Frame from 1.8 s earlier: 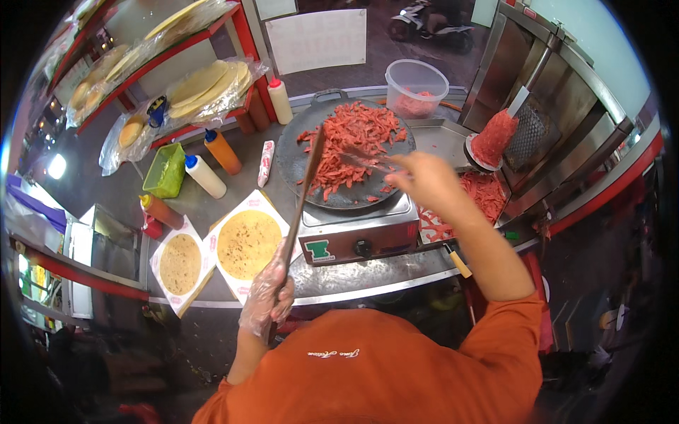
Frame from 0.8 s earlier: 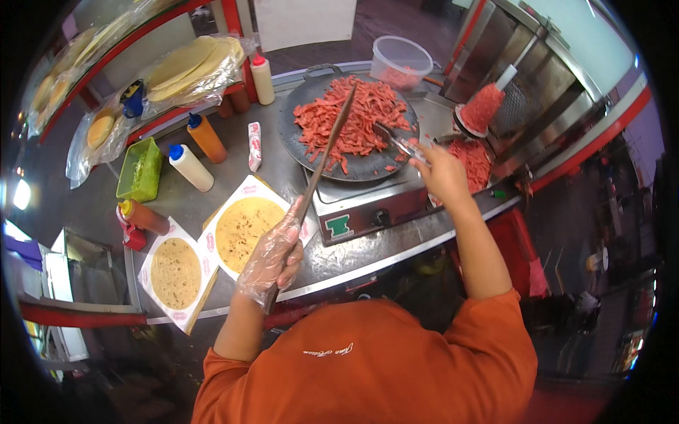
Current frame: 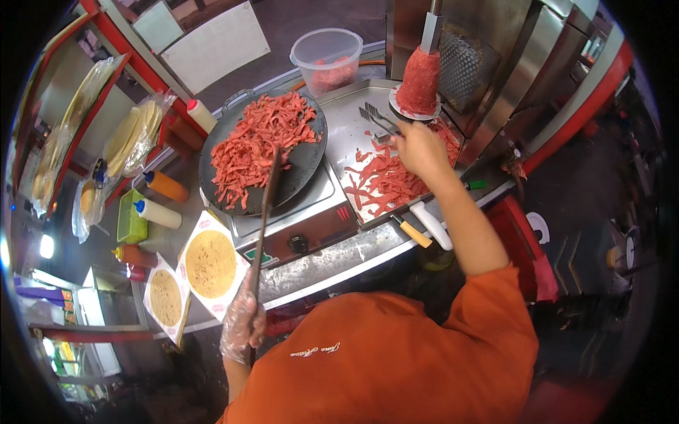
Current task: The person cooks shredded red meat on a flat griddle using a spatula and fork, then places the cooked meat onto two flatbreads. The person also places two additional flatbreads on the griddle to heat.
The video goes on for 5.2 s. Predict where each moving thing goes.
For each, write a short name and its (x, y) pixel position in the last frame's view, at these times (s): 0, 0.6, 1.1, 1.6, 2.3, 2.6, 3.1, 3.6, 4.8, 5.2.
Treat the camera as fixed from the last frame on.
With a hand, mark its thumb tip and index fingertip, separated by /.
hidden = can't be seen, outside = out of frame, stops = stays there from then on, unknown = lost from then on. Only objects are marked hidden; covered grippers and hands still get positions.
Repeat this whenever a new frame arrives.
long wooden spatula: (261, 242) (232, 243) (223, 248) (221, 212) (240, 202) (245, 227) (219, 209) (184, 196) (252, 183) (247, 166)
metal tongs: (384, 124) (395, 139) (404, 152) (382, 175) (382, 175) (382, 175) (387, 168) (380, 104) (332, 124) (368, 111)
left hand: (247, 300)/(248, 278) (224, 299)/(240, 293) (217, 297)/(236, 296) (217, 282)/(222, 258) (241, 256)/(234, 230) (242, 271)/(234, 246) (214, 245)/(210, 217) (175, 226)/(185, 204) (248, 212)/(246, 189) (249, 180)/(244, 164)
right hand: (397, 141)/(401, 130) (380, 118)/(379, 117) (416, 169)/(417, 151) (366, 141)/(361, 140) (355, 142)/(354, 141) (403, 199)/(393, 201) (411, 180)/(409, 160) (407, 116)/(399, 114) (350, 138)/(344, 117) (370, 128)/(374, 111)

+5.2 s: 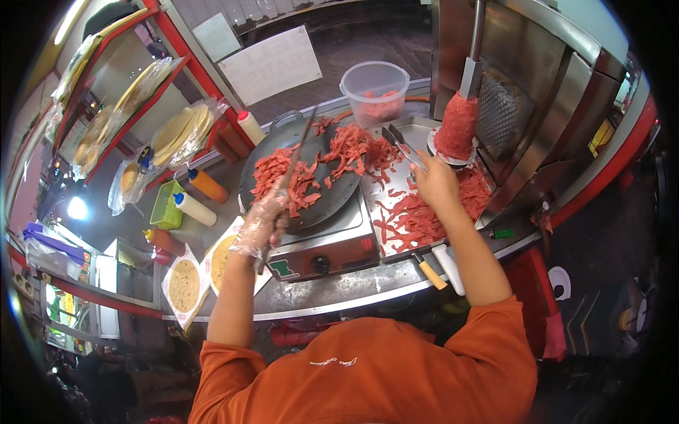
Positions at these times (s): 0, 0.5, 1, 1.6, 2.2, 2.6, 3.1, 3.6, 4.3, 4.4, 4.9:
long wooden spatula: (285, 184) (287, 221) (254, 237) (255, 252) (253, 263) (212, 241) (223, 237) (233, 224) (229, 228) (233, 238) (224, 237)
metal tongs: (406, 149) (387, 147) (322, 160) (334, 178) (349, 201) (285, 161) (325, 181) (323, 140) (338, 148) (352, 154) (333, 154)
pile of shredded red meat: (313, 172) (298, 178) (296, 182) (303, 179) (298, 177) (306, 175) (319, 164) (328, 165) (329, 160) stops
left hand: (285, 198)/(283, 182) (275, 255)/(275, 234) (248, 256)/(252, 239) (243, 283)/(255, 265) (240, 296)/(251, 277) (206, 272)/(216, 256) (216, 258)/(228, 241) (222, 246)/(234, 229) (220, 252)/(232, 234) (220, 263)/(234, 246) (213, 257)/(227, 240)
right hand: (406, 166)/(412, 150) (392, 164)/(394, 148) (335, 158)/(346, 168) (344, 174)/(361, 185) (362, 210)/(369, 192) (310, 173)/(320, 174) (343, 187)/(358, 194) (345, 150)/(352, 141) (361, 156)/(368, 147) (363, 161)/(373, 152) (343, 170)/(354, 157)

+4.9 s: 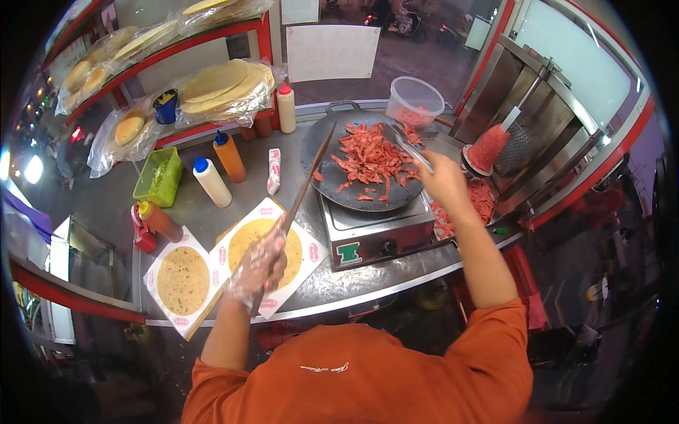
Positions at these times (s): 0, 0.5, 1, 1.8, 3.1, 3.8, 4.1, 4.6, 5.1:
long wooden spatula: (292, 214) (328, 198) (336, 202) (365, 208) (351, 204) (351, 190) (329, 200) (322, 178) (382, 194)
metal tongs: (408, 148) (408, 157) (422, 142) (403, 151) (426, 143) (429, 138) (451, 172) (429, 145) (417, 161)
pile of shredded red meat: (375, 156) (375, 159) (377, 157) (379, 165) (385, 165) (384, 160) (381, 162) (381, 162) (407, 155)
left hand: (284, 237)/(285, 220) (326, 211)/(322, 196) (337, 224)/(324, 211) (365, 223)/(356, 211) (350, 221)/(335, 208) (353, 208)/(338, 193) (325, 227)/(314, 212) (322, 195)/(312, 179) (388, 211)/(373, 190)
right hand: (414, 164)/(419, 155) (425, 155)/(431, 173) (429, 158)/(427, 152) (416, 160)/(410, 155) (433, 153)/(438, 143) (436, 155)/(438, 145) (467, 184)/(468, 177) (430, 159)/(437, 146) (429, 181)/(431, 165)

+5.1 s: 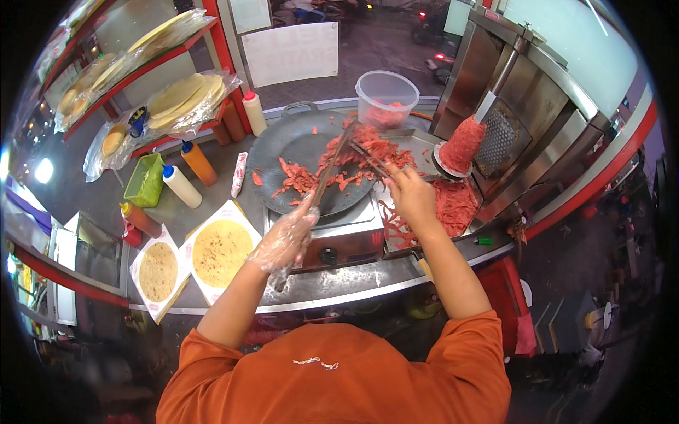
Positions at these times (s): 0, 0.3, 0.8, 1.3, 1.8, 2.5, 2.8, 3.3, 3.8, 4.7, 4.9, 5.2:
long wooden spatula: (316, 199) (311, 190) (321, 227) (279, 249) (271, 243) (301, 211) (330, 208) (284, 231) (294, 253) (281, 253) (297, 241) (268, 233)
metal tongs: (372, 162) (412, 157) (340, 119) (363, 191) (362, 161) (373, 162) (375, 164) (349, 173) (358, 160) (351, 204) (385, 174) (406, 171)
pile of shredded red meat: (355, 156) (380, 153) (372, 159) (371, 158) (366, 159) (385, 154) (394, 152) (402, 159) stops
left hand: (316, 218)/(312, 195) (314, 200)/(305, 181) (306, 265)/(298, 242) (269, 274)/(269, 252) (255, 272)/(264, 252) (294, 232)/(292, 211) (327, 232)/(316, 210) (288, 279)/(273, 254) (285, 297)/(281, 271) (267, 287)/(275, 263) (285, 270)/(292, 246) (261, 267)/(261, 246)
right hand: (386, 183)/(390, 166) (410, 176)/(416, 162) (356, 129)/(359, 116) (367, 207)/(376, 189) (363, 184)/(372, 172) (381, 186)/(390, 167) (387, 186)/(390, 170) (364, 189)/(368, 170) (376, 171)/(377, 153) (367, 228)/(375, 208) (390, 198)/(399, 181) (411, 181)/(417, 168)

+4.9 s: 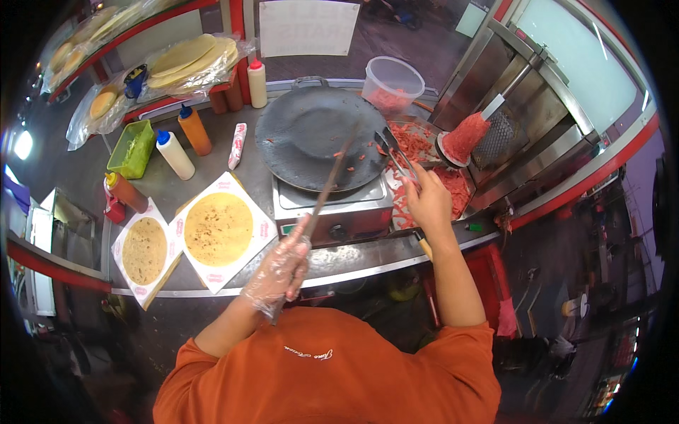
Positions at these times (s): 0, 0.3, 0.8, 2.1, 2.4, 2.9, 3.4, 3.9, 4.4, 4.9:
long wooden spatula: (315, 215) (285, 206) (281, 212) (416, 198) stops
metal tongs: (398, 156) (415, 155) (406, 162) (445, 204) stops
pink cloth: (507, 318) (507, 318) (507, 318) (506, 316) (477, 311) (338, 339) (286, 316) (405, 147) (322, 98) (397, 179)
left hand: (304, 245)/(305, 221) (280, 243)/(273, 221) (278, 257)/(261, 234) (409, 215)/(396, 189) (393, 293)/(395, 271) (316, 341)/(325, 330) (243, 283)/(255, 265) (192, 56)/(184, 52) (213, 53)/(193, 48) (191, 52)/(195, 47)
right hand: (402, 179)/(410, 164) (420, 164)/(424, 153) (416, 176)/(417, 163) (502, 314)/(492, 315) (449, 313)/(447, 317) (368, 325)/(374, 307) (313, 317)/(302, 304) (411, 157)/(413, 143) (319, 101)/(315, 95) (413, 157)/(387, 158)

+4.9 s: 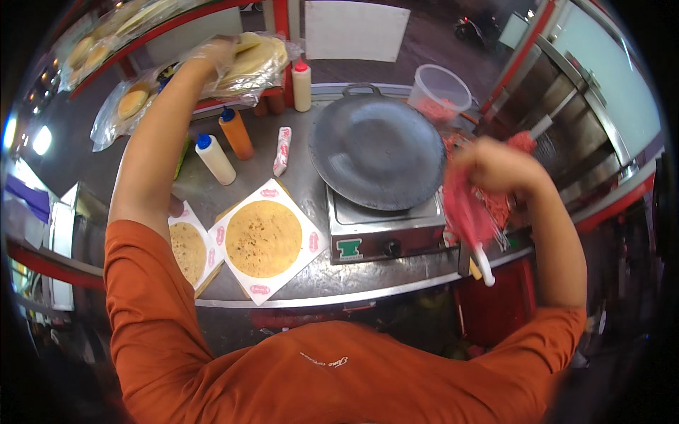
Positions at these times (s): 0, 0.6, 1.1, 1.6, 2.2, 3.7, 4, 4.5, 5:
pink cloth: (467, 207) (494, 321) (534, 296) (529, 296) (547, 307) (547, 307) (547, 307) (547, 307) hidden
pale round flatbread: (244, 47) (220, 50) (265, 143) (252, 189) (397, 138) (408, 250) (421, 215) (361, 137) (334, 170)
pale round flatbread: hidden (222, 52) (264, 147) (253, 192) (400, 141) (413, 252) (427, 241) (395, 148) (376, 142)
left hand: (231, 50)/(235, 45) (199, 53)/(201, 40) (232, 124)/(228, 108) (215, 184)/(213, 169) (359, 181)/(390, 160) (394, 294)/(426, 267) (384, 220)/(400, 204) (355, 157)/(345, 144) (340, 165)/(321, 165)
right hand: (471, 178)/(447, 178) (506, 301)/(493, 289) (543, 288)/(539, 294) (525, 294)/(532, 289) (482, 210)/(451, 179) (441, 242)/(411, 223) (472, 219)/(437, 195) (420, 157)/(419, 143) (392, 150)/(384, 141)

